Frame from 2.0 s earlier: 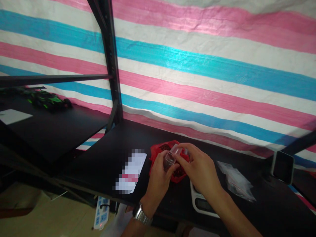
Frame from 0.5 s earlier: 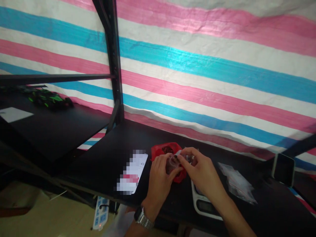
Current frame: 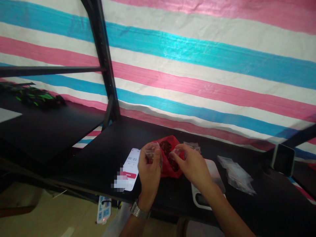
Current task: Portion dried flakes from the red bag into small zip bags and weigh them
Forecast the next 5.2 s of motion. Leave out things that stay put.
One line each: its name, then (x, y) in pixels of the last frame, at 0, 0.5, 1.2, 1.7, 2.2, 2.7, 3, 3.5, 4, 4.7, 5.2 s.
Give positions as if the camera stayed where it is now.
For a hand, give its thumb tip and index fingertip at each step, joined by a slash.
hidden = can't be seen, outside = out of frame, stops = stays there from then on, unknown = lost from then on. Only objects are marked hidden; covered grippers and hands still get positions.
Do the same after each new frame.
small clear zip bag of dried flakes: (151, 154) (147, 155) (154, 156) (165, 158) (165, 156) (164, 163) (169, 161) (173, 157) (169, 151) (172, 154) (174, 155)
small translucent scoop cup: (176, 153) hidden hidden (172, 149) (177, 143) hidden hidden hidden hidden hidden hidden
left hand: (156, 148)/(153, 146) (152, 146)/(151, 147) (157, 147)/(158, 149) (169, 160)/(166, 151) (171, 156)/(167, 149) (161, 156)/(167, 146) (167, 159)/(170, 146) (173, 154)/(167, 145) (170, 155)/(170, 151) (170, 161)/(172, 154) (170, 159)/(170, 153)
right hand: (174, 151)/(174, 149) (168, 148)/(169, 145) (167, 146)/(167, 150) (175, 144)/(174, 145) (177, 145)/(177, 140) (171, 152)/(166, 153) (175, 154)/(170, 155) (180, 146)/(176, 149) (171, 143)/(167, 145) (175, 146)/(170, 145) (176, 146)/(172, 145)

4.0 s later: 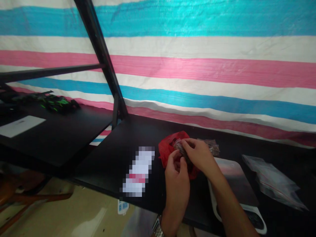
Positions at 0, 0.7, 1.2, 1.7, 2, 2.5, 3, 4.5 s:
small clear zip bag of dried flakes: (180, 149) (185, 153) (186, 154) (187, 160) (198, 165) (226, 182) (230, 180) (230, 180)
left hand: (182, 156)/(181, 150) (182, 163)/(184, 154) (181, 160)/(182, 152) (181, 155)/(184, 150) (193, 161)/(197, 156) (219, 170)/(226, 166) (202, 163)/(208, 165) (203, 168)/(210, 174)
right hand: (182, 141)/(178, 144) (187, 145)/(181, 144) (188, 145)/(183, 143) (192, 153)/(187, 148) (211, 161)/(204, 161) (244, 173)/(238, 178) (253, 169)/(246, 164) (249, 164)/(240, 161)

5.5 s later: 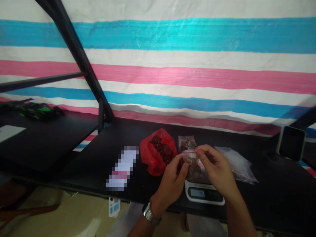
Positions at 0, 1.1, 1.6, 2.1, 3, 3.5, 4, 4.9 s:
small clear zip bag of dried flakes: (193, 165) (162, 149) (168, 150) (187, 160) (201, 168) (201, 168) (201, 168) (181, 156)
left hand: (188, 162)/(191, 160) (160, 144)/(166, 151) (164, 149)/(168, 154) (183, 158)/(190, 158) (184, 156)/(188, 162) (176, 156)/(179, 161) (173, 157)/(177, 162) (182, 154)/(183, 149)
right hand: (195, 149)/(194, 153) (196, 144)/(195, 139) (189, 148)/(185, 145) (194, 151)/(191, 154) (218, 154)/(214, 152) (229, 153)/(224, 152) (224, 151)/(219, 150) (185, 149)/(184, 148)

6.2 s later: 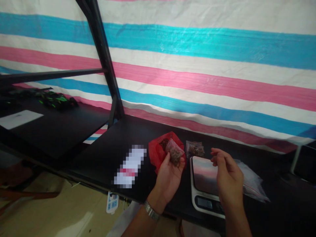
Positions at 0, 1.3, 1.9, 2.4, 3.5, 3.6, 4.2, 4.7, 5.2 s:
small clear zip bag of dried flakes: (174, 152) (199, 163) (208, 168) (211, 177) (211, 178) (209, 177) (187, 170) (167, 175) (162, 173)
left hand: (170, 152)/(174, 149) (195, 168)/(201, 157) (202, 168)/(207, 156) (188, 159)/(194, 157) (188, 164)/(193, 161) (192, 167)/(195, 160) (194, 170)/(187, 169) (173, 177)/(170, 175) (167, 174)/(164, 173)
right hand: (218, 152)/(211, 150) (208, 158)/(202, 157) (220, 164)/(214, 162) (233, 164)/(226, 161) (219, 162)/(216, 166) (215, 163)/(211, 167) (196, 153)/(191, 155) (177, 153)/(175, 152) (170, 155)/(170, 156)

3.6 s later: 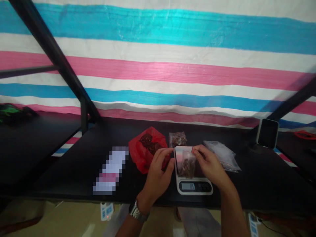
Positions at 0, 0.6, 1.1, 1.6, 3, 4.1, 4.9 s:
small clear zip bag of dried flakes: (187, 164) (164, 163) (148, 171) (144, 171) (144, 165) (152, 160) (152, 158)
left hand: (172, 158)/(174, 151) (170, 161)/(167, 161) (154, 172)/(151, 171) (149, 171)/(146, 170) (145, 158)/(145, 164) (158, 159)/(149, 160) (156, 158)/(150, 150)
right hand: (192, 150)/(190, 154) (172, 144)/(169, 147) (159, 148)/(158, 147) (153, 151)/(153, 152) (153, 156)/(151, 156) (161, 149)/(162, 149) (157, 149)/(160, 145)

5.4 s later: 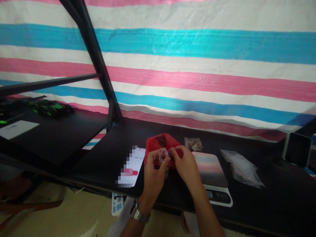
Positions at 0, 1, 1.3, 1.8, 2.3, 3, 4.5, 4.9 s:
small clear zip bag of dried flakes: (163, 160) (209, 169) (209, 169) (209, 169) (209, 169) (208, 167) (194, 160) (192, 161)
left hand: (166, 157)/(162, 152) (187, 154)/(190, 159) (183, 154)/(186, 160) (178, 153)/(181, 159) (172, 153)/(176, 158) (185, 157)/(188, 159) (191, 156)/(194, 159) (191, 158)/(193, 159)
right hand: (175, 146)/(175, 150) (229, 152)/(225, 154) (243, 154)/(236, 156) (237, 150)/(228, 154) (216, 152)/(212, 153) (212, 155)/(210, 156) (198, 155)/(196, 150) (197, 158)/(196, 152)

